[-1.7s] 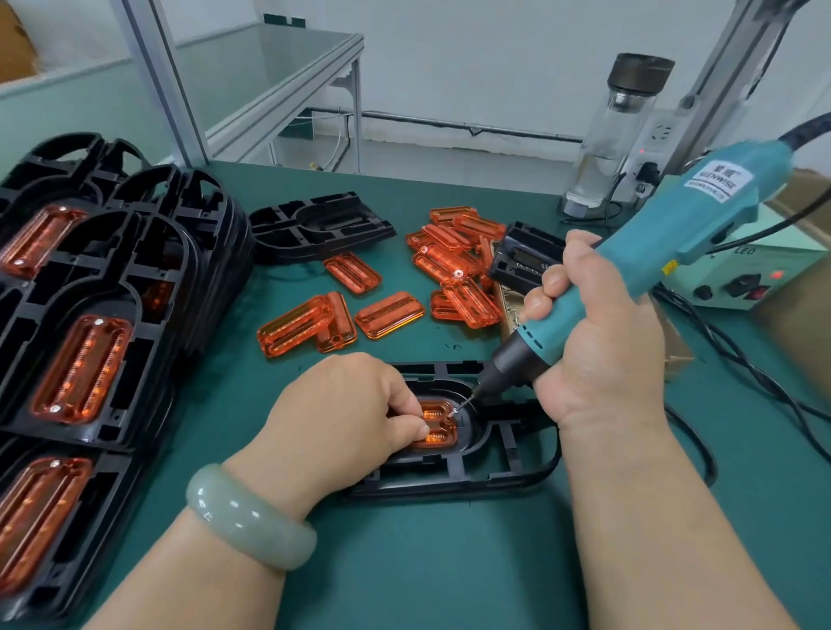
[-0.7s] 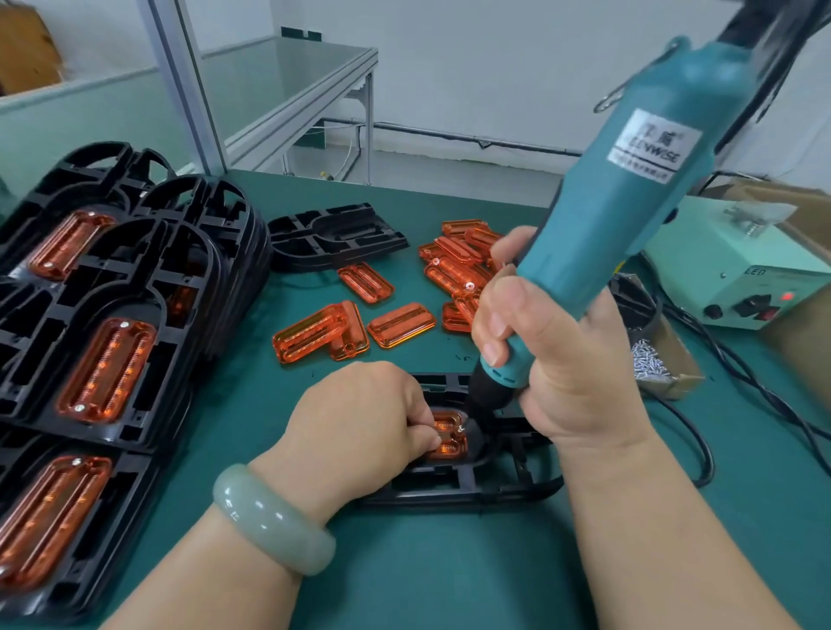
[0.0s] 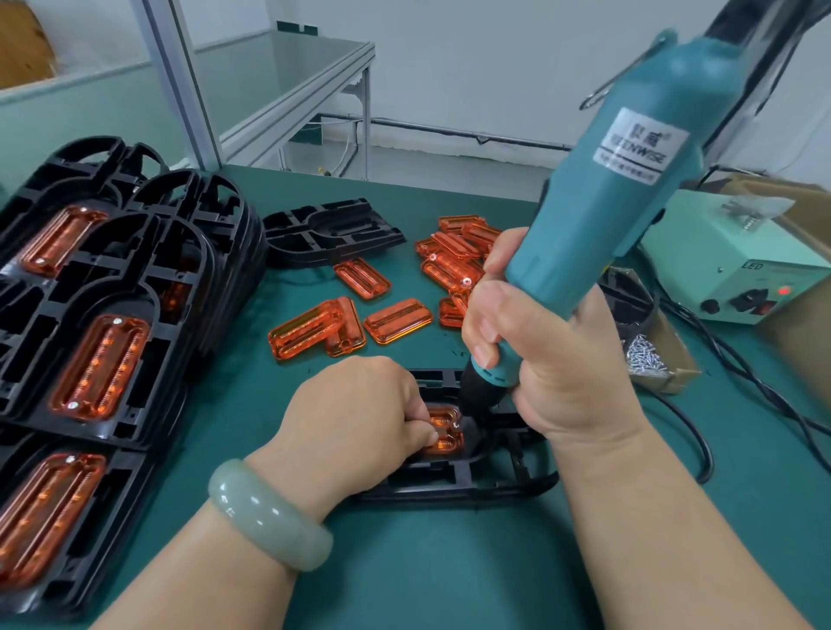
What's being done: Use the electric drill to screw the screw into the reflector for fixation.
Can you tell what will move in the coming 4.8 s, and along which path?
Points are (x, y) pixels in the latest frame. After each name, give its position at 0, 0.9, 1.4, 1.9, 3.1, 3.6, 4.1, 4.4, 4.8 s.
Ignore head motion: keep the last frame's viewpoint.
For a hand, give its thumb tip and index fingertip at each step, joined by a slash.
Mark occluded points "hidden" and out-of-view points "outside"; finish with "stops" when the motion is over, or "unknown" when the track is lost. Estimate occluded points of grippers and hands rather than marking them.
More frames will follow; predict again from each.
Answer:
teal electric screwdriver: (591, 214) (658, 241) (651, 245) (651, 263) (645, 305) (632, 317) stops
black base with fitted orange reflector: (441, 435) (449, 435) (450, 433) (459, 432) stops
left hand: (436, 422)/(426, 419) (447, 419)/(436, 417) (452, 412)/(440, 408) (397, 312)/(394, 353) (401, 318)/(410, 309) (412, 334)/(417, 324) (446, 341)/(456, 361) (443, 351)/(458, 368) (437, 346)/(454, 362)
right hand: (472, 290)/(491, 267) (533, 289)/(530, 248) (540, 284)/(534, 244) (574, 260)/(573, 237) (610, 257)/(615, 261) (625, 257)/(623, 270) (628, 262)/(627, 278) (624, 260)/(623, 277) (622, 260)/(626, 275)

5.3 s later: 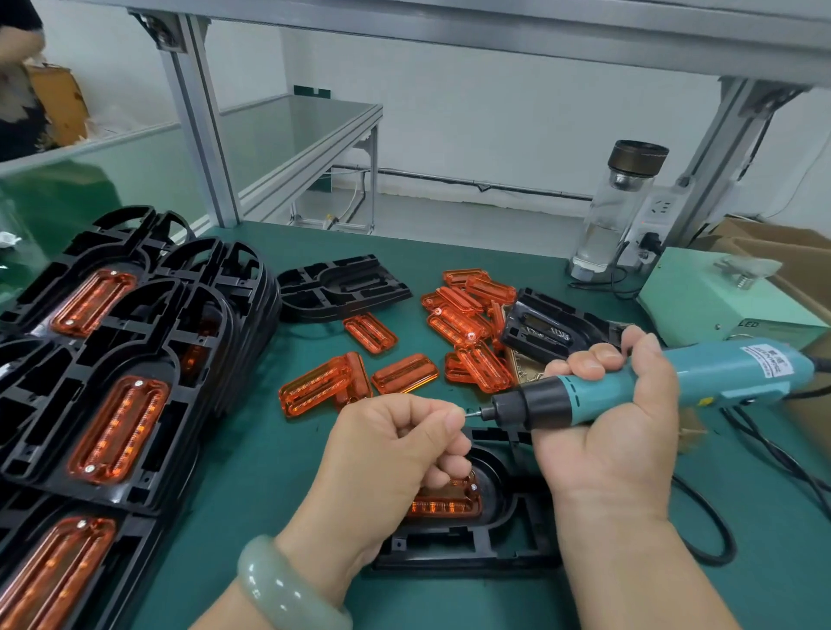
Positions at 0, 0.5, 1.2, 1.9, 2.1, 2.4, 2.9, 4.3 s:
teal electric screwdriver: (636, 387) (638, 389) (653, 380) (634, 361) (626, 350) (622, 348) (619, 341) (527, 288)
black base with fitted orange reflector: (467, 500) (467, 500) (467, 500) (484, 500) (490, 502) (495, 508) (496, 510) (490, 507)
small silver screw: (465, 414) (459, 410) (458, 419) (441, 455) (435, 471) (440, 482) (440, 489) hidden
left hand: (458, 410)/(474, 423) (458, 410)/(472, 388) (406, 423)/(410, 411) (436, 518)/(432, 464) (446, 514)/(443, 458) (449, 514)/(446, 460) (449, 517)/(446, 462) (455, 511)/(456, 486)
right hand: (631, 330)/(632, 344) (643, 330)/(640, 350) (631, 325)/(637, 342) (584, 316)/(597, 328) (556, 324)/(566, 321) (546, 334)/(556, 321) (537, 336)/(547, 321) (429, 362)/(433, 333)

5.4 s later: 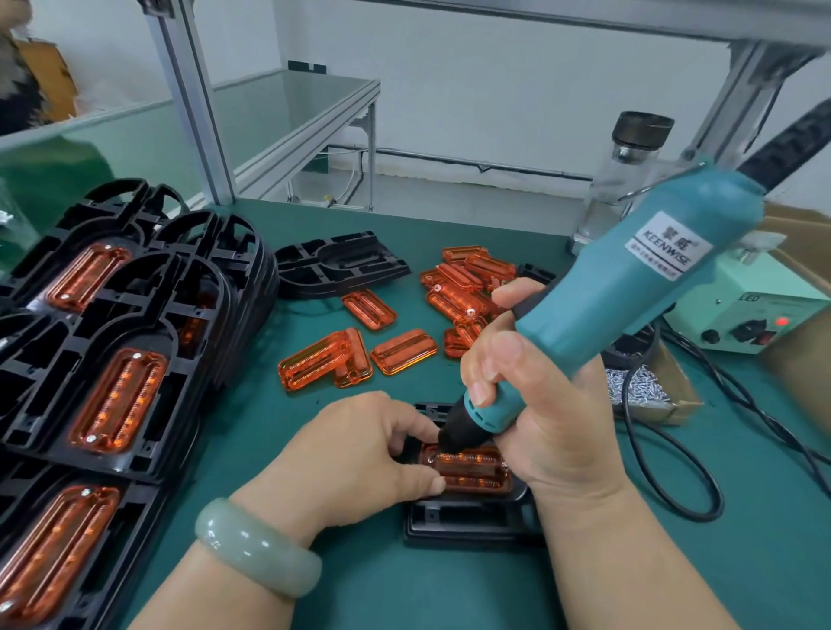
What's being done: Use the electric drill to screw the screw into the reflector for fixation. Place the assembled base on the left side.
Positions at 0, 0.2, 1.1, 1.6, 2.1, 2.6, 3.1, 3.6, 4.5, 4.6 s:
teal electric screwdriver: (604, 296) (608, 302) (608, 298) (616, 303) (678, 316) (703, 349) hidden hidden (642, 355) (643, 355)
black base with fitted orange reflector: (490, 475) (491, 476) (489, 471) (493, 478) (498, 477) (510, 479) hidden hidden (147, 226) (146, 226)
left hand: (449, 478)/(448, 429) (448, 480)/(450, 431) (447, 466)/(449, 419) (451, 476)/(448, 430) (455, 472)/(451, 422) (504, 412)/(511, 383) unknown
right hand: (483, 341)/(490, 297) (487, 341)/(495, 301) (499, 325)/(503, 295) (517, 332)/(516, 290) (579, 315)/(589, 265) (712, 297)/(729, 282) unknown

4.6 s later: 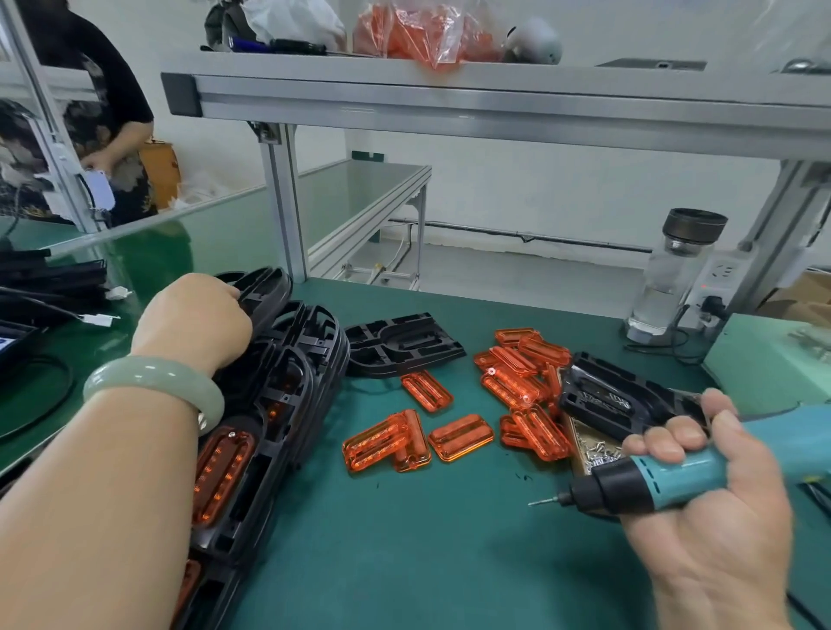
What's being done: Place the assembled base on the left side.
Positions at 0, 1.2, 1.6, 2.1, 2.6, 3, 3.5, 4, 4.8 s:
teal electric screwdriver: (714, 465) (739, 454) (748, 459) (770, 468) (775, 471) (799, 472) (805, 473) (786, 462) (762, 463)
black base with fitted orange reflector: (244, 312) (213, 332) stops
black plastic base: (401, 339) (403, 335) (427, 334) (466, 428) (462, 447) (467, 490) (509, 557) stops
orange reflector: (543, 433) (543, 433) (543, 433) (543, 433) (543, 433) (543, 433) (543, 433) (550, 453) (517, 428)
left hand: (212, 308)/(236, 302) (412, 364)/(421, 346) (433, 359)/(454, 330) (418, 438)/(480, 423) (433, 409)/(388, 368) (467, 421)/(471, 394) (543, 498)/(560, 464) (557, 465)/(539, 405) (503, 416)/(496, 396)
right hand: (712, 412)/(718, 403) (706, 414)/(704, 398) (711, 412)/(721, 403) (750, 416)/(759, 413) (753, 417)/(760, 412) (772, 419)/(779, 415) (778, 416)/(785, 412) (757, 412)/(758, 406) (737, 410)/(739, 404)

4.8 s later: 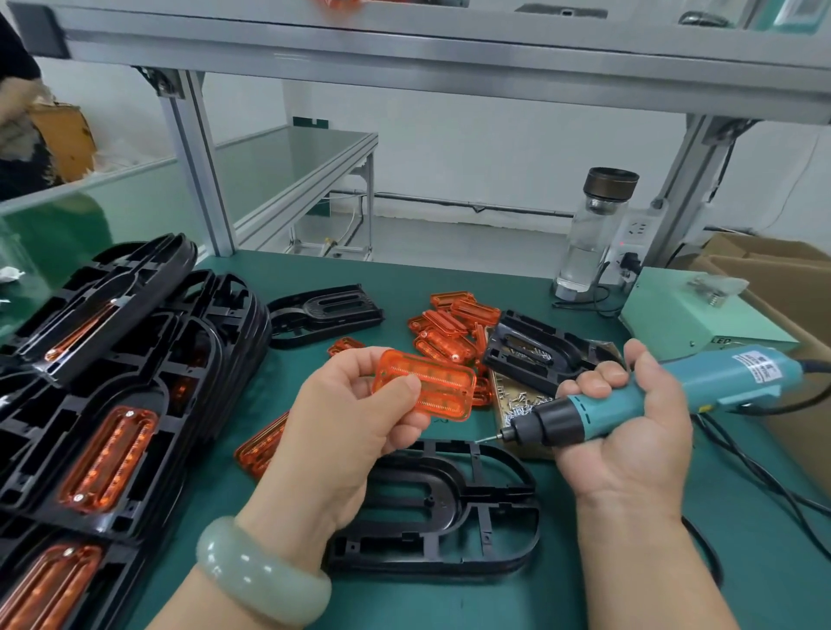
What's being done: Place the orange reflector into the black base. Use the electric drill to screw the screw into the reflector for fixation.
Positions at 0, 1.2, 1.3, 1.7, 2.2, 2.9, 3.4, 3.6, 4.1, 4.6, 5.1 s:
orange reflector: (425, 384) (389, 437) (388, 444) (375, 471) (400, 507) (395, 501) (399, 501) (414, 501) stops
left hand: (415, 375)/(409, 356) (375, 419)/(402, 392) (378, 405)/(392, 373) (386, 416)/(418, 413) (438, 468)/(453, 459) (396, 478)/(420, 462) (392, 484)/(383, 499) (417, 439)/(421, 456) (529, 391)/(528, 405) (537, 382)/(534, 392) (497, 343)/(505, 353)
right hand: (631, 353)/(631, 347) (620, 351)/(622, 348) (620, 351)/(622, 348) (620, 351)/(621, 346) (620, 351)/(622, 347) (621, 348)/(622, 346) (621, 349)/(623, 349) (617, 347)/(622, 351) (601, 349)/(608, 343) stops

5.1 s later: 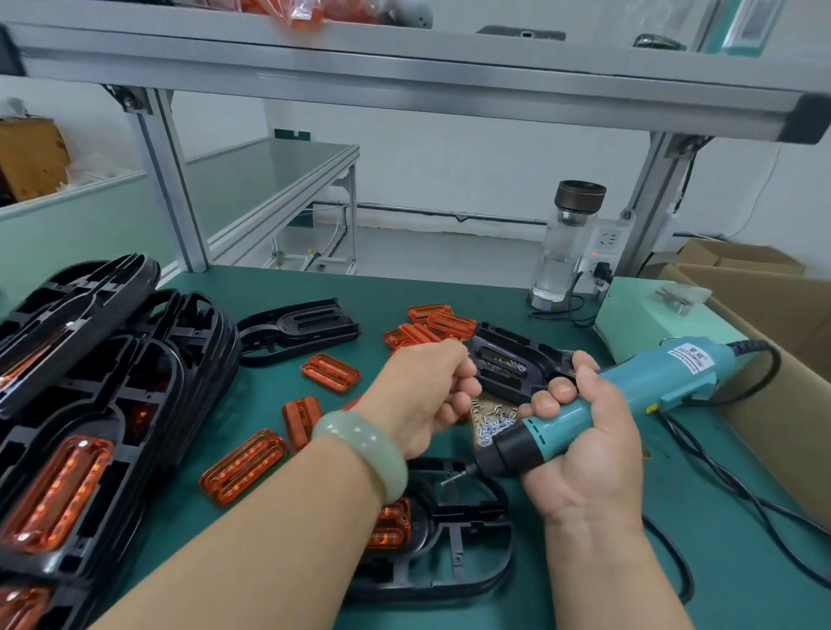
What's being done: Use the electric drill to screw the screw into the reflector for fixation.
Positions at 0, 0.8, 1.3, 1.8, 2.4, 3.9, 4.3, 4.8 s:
teal electric screwdriver: (610, 404) (589, 418) (583, 420) (586, 418) (598, 419) (593, 376) (578, 371) (555, 370)
small silver screw: hidden hidden (407, 456) (403, 452) (407, 448) (430, 521) (424, 525) (408, 536)
left hand: (469, 358)/(477, 369) (385, 453)/(400, 443) (399, 456)/(420, 443) (399, 452)/(416, 462) (380, 434)/(387, 421) (392, 513)/(402, 505) (395, 509)/(405, 503) (396, 507)/(406, 497)
right hand: (571, 363)/(577, 356) (568, 371)/(573, 367) (568, 368)/(575, 368) (563, 371)/(575, 365) (575, 370)/(589, 368) (519, 374)/(531, 357) (503, 378)/(514, 355) (448, 408)/(455, 366)

